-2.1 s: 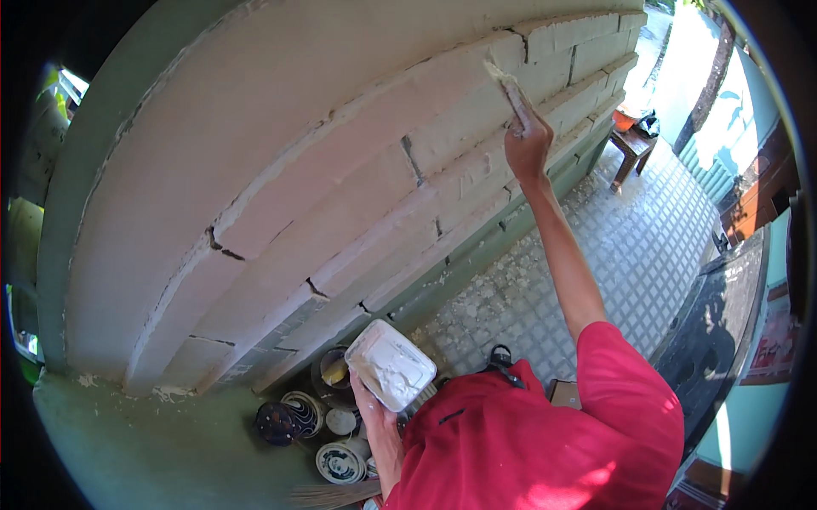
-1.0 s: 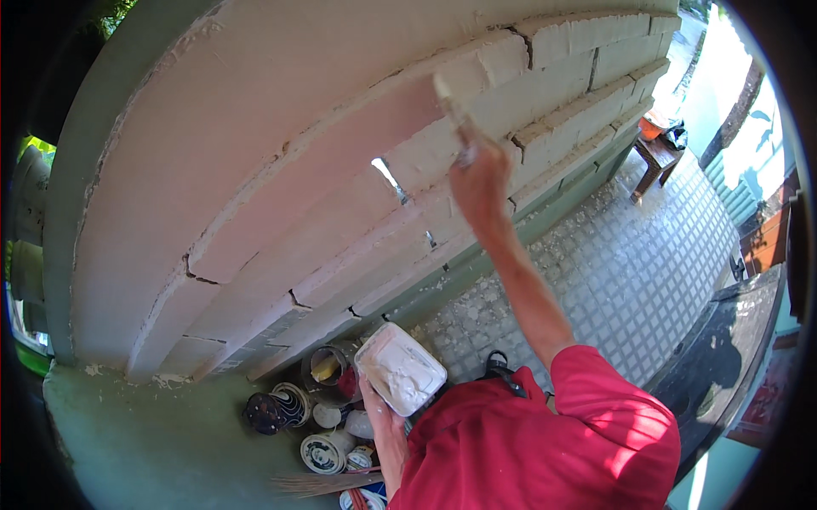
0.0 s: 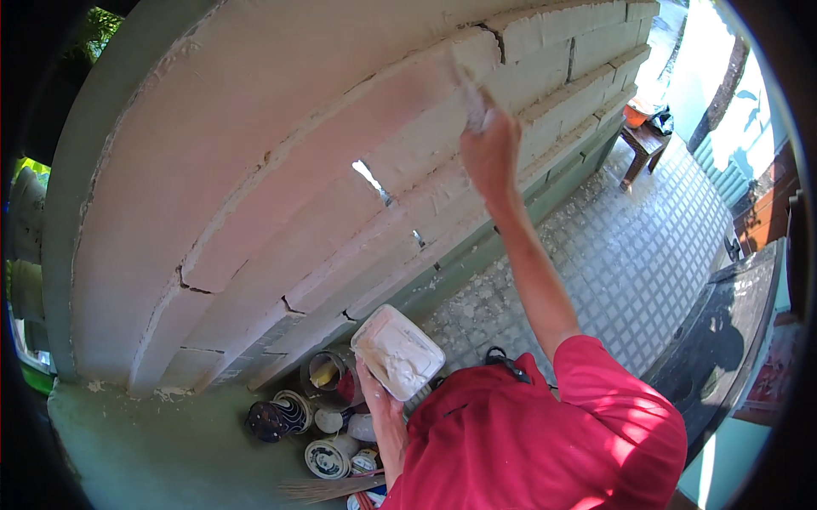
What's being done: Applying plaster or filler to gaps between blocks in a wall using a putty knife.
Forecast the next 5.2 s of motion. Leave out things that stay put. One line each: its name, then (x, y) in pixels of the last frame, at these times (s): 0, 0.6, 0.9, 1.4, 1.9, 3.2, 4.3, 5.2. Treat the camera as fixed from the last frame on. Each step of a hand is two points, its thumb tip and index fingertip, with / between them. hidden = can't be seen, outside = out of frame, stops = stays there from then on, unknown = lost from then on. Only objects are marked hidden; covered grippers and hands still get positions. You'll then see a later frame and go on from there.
white plastic tub of plaster: (398, 352) (407, 351) (415, 354) (415, 353) (418, 346) (415, 365) (421, 358) (411, 371)
plaster-covered putty knife: (467, 92) (482, 61) (464, 76) (509, 84) (439, 88) (478, 83) (472, 101) (510, 85)
left hand: (358, 355)/(375, 337) (368, 354)/(384, 336) (375, 356)/(390, 338) (377, 355)/(389, 337) (380, 348)/(395, 330) (377, 368)/(390, 349) (382, 360)/(396, 342) (374, 376)/(388, 357)
right hand: (463, 132)/(453, 103) (487, 97)/(477, 70) (464, 101)/(459, 77) (508, 112)/(500, 82) (462, 131)/(447, 80) (478, 108)/(474, 85) (491, 118)/(485, 98) (516, 109)/(513, 85)

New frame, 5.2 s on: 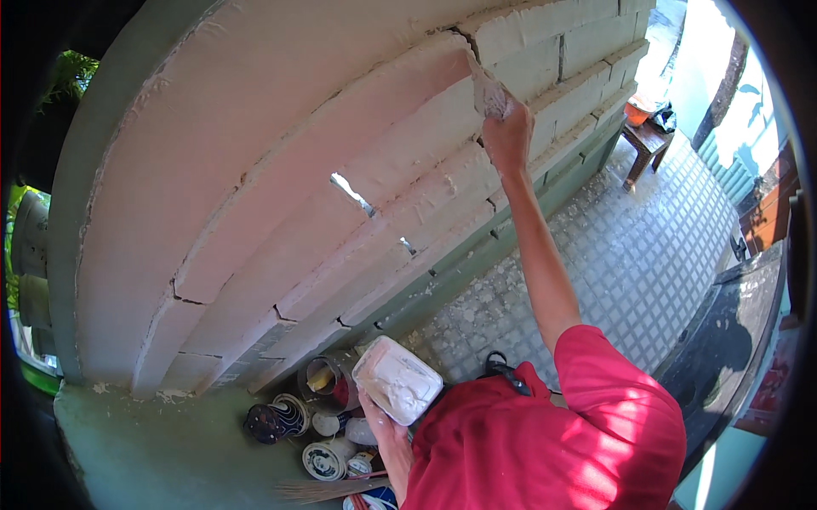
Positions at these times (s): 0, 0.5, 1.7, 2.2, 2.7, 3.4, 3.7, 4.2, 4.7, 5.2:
white plastic tub of plaster: (397, 380) (408, 371) (399, 394) (413, 345) (463, 310) (562, 248) (586, 231) (572, 196) (532, 165) (521, 205)
plaster-covered putty knife: (486, 89) (423, 131) (328, 169) (440, 267) (471, 312) (574, 241) (602, 220) (600, 170) (572, 127) (510, 55)
left hand: (360, 384)/(375, 366) (369, 377)/(385, 358) (362, 398)/(377, 379) (366, 342)/(386, 325) (416, 295)/(436, 284) (530, 232)/(532, 225) (555, 215)/(559, 213) (537, 185)/(544, 183) (493, 156)/(504, 154) (480, 203)/(489, 194)
right hand: (494, 113)/(490, 89) (444, 150)/(430, 119) (357, 196)/(333, 169) (459, 287)/(448, 251) (474, 319)/(487, 297) (586, 245)/(587, 236) (612, 221)/(606, 215) (613, 180)/(605, 168) (588, 146)/(575, 118) (522, 77)/(515, 57)

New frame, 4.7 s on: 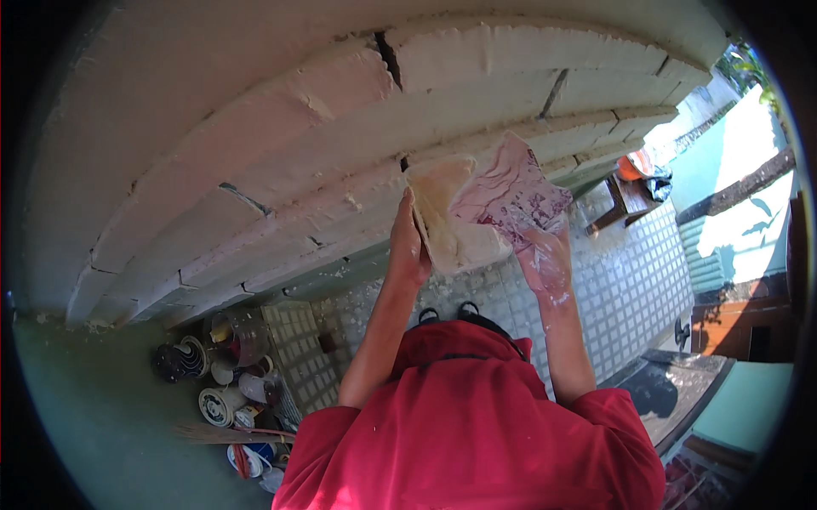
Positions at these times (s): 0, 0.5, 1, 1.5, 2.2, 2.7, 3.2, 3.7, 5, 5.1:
white plastic tub of plaster: (453, 214) (427, 250) (404, 285) (399, 297) (448, 311) (444, 312) (446, 306) (461, 297) (483, 293) (482, 292)
plaster-covered putty knife: (513, 195) (457, 86) (450, 95) (492, 73) (530, 91) (550, 84) (566, 87) (581, 80) (597, 58) (591, 56)
left hand: (407, 193)/(429, 188) (378, 238)/(399, 225) (360, 277)/(380, 266) (356, 293)/(374, 277) (410, 314)/(422, 293) (408, 317)/(419, 295) (407, 311)/(420, 289) (423, 299)/(436, 279) (445, 290)/(460, 271) (443, 292)/(458, 273)
right hand: (520, 227)/(523, 184) (463, 119)/(462, 91) (453, 121)/(445, 103) (489, 97)/(486, 77) (532, 112)/(529, 91) (552, 104)/(551, 84) (563, 105)/(566, 87) (581, 96)/(581, 78) (601, 79)/(602, 56) (592, 80)/(591, 56)

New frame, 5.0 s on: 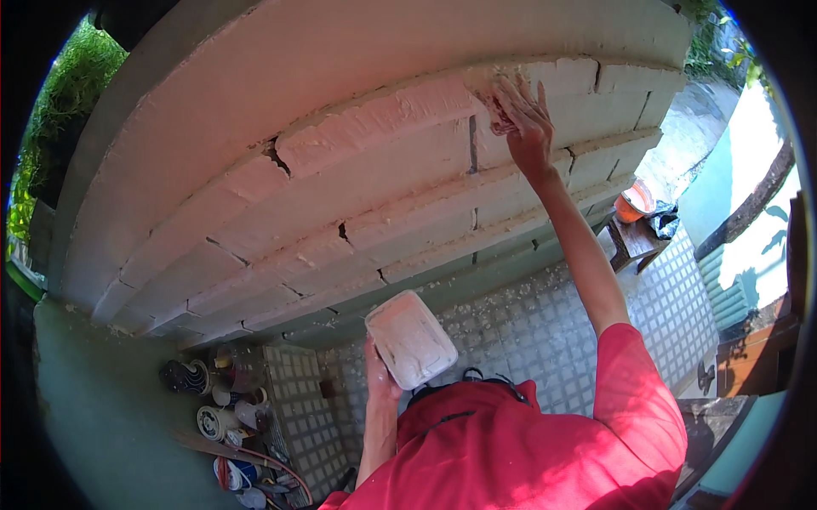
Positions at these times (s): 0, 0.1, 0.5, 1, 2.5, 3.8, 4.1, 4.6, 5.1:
white plastic tub of plaster: (411, 339) (411, 339) (379, 354) (342, 356) (326, 384) (331, 384) (331, 382) (327, 379) (334, 374)
plaster-covered putty knife: (498, 93) (494, 93) (532, 96) (435, 116) (343, 161) (406, 167) (347, 159) (415, 148) (427, 153)
left hand: (370, 333)/(391, 318) (369, 335)/(390, 320) (340, 352)/(359, 339) (306, 352)/(324, 339) (293, 383)/(309, 369) (296, 381)/(313, 367) (295, 378)/(315, 364) (292, 376)/(310, 363) (299, 371)/(317, 358)
right hand: (512, 114)/(498, 89) (504, 117)/(489, 93) (533, 108)/(531, 92) (438, 136)/(436, 112) (350, 190)/(339, 171) (407, 187)/(395, 169) (362, 189)/(344, 172) (428, 169)/(412, 160) (430, 174)/(421, 163)

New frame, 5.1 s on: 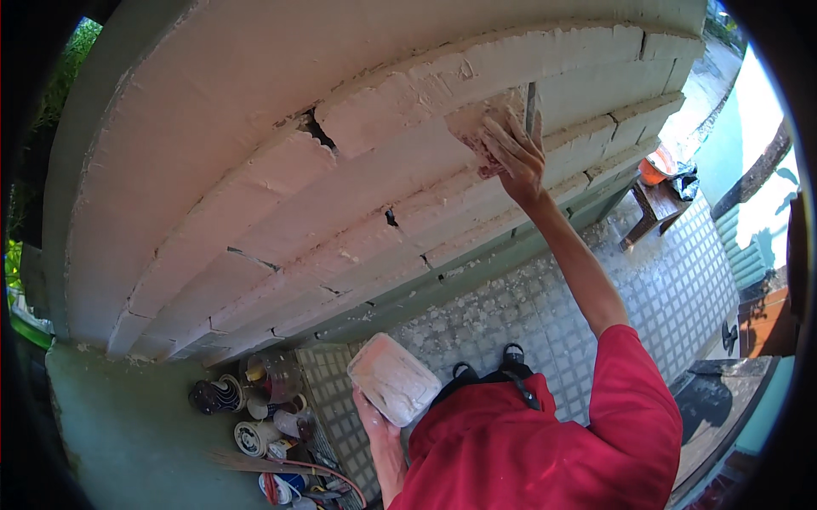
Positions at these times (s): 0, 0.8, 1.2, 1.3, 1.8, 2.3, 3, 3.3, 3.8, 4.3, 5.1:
white plastic tub of plaster: (393, 379) (411, 370) (414, 360) (413, 359) (386, 365) (375, 373) (391, 360) (426, 361) (438, 363) (453, 356) (464, 349)
plaster-covered putty knife: (485, 124) (507, 101) (570, 83) (562, 84) (414, 132) (353, 177) (552, 117) (522, 93) (536, 84) (558, 85) (573, 64)
left hand: (354, 382)/(371, 364) (370, 372)/(387, 353) (372, 363)/(388, 345) (372, 362)/(388, 344) (346, 368)/(363, 351) (335, 376)/(354, 358) (350, 359)/(368, 342) (385, 361)/(401, 344) (397, 366)/(411, 346) (411, 358)/(424, 337) (426, 352)/(439, 333)
right hand: (489, 147)/(480, 135) (507, 126)/(499, 105) (564, 96)/(568, 93) (557, 95)/(559, 89) (427, 165)/(417, 134) (377, 204)/(360, 175) (552, 138)/(552, 114) (518, 122)/(515, 96) (528, 109)/(526, 88) (546, 106)/(545, 86) (568, 88)/(569, 68)

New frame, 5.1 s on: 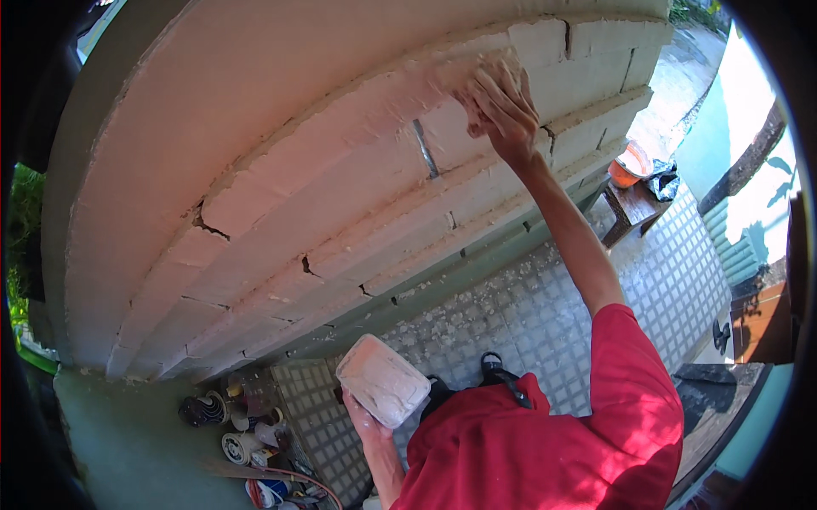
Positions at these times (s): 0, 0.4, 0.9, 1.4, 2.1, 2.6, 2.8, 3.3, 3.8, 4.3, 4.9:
white plastic tub of plaster: (383, 381) (384, 374) (379, 373) (353, 378) (335, 386) (367, 371) (398, 363) (428, 365) (434, 360) stops
plaster-covered putty knife: (476, 82) (511, 116) (497, 94) (376, 142) (314, 208) (535, 104) (513, 62) (512, 103) (501, 100) (497, 104) (537, 104)
left hand: (345, 383)/(360, 365) (345, 376)/(359, 359) (339, 375)/(356, 358) (314, 377)/(332, 361) (300, 383)/(317, 368) (330, 370)/(346, 352) (359, 365)/(375, 345) (388, 369)/(402, 348) (393, 363)/(407, 344) stops
right hand: (474, 110)/(468, 89) (500, 136)/(497, 115) (504, 113)/(502, 90) (393, 188)/(377, 147) (327, 235)/(318, 208) (535, 129)/(534, 107) (516, 89)/(509, 63) (515, 129)/(511, 106) (505, 126)/(498, 100) (508, 124)/(494, 102) (535, 123)/(528, 100)

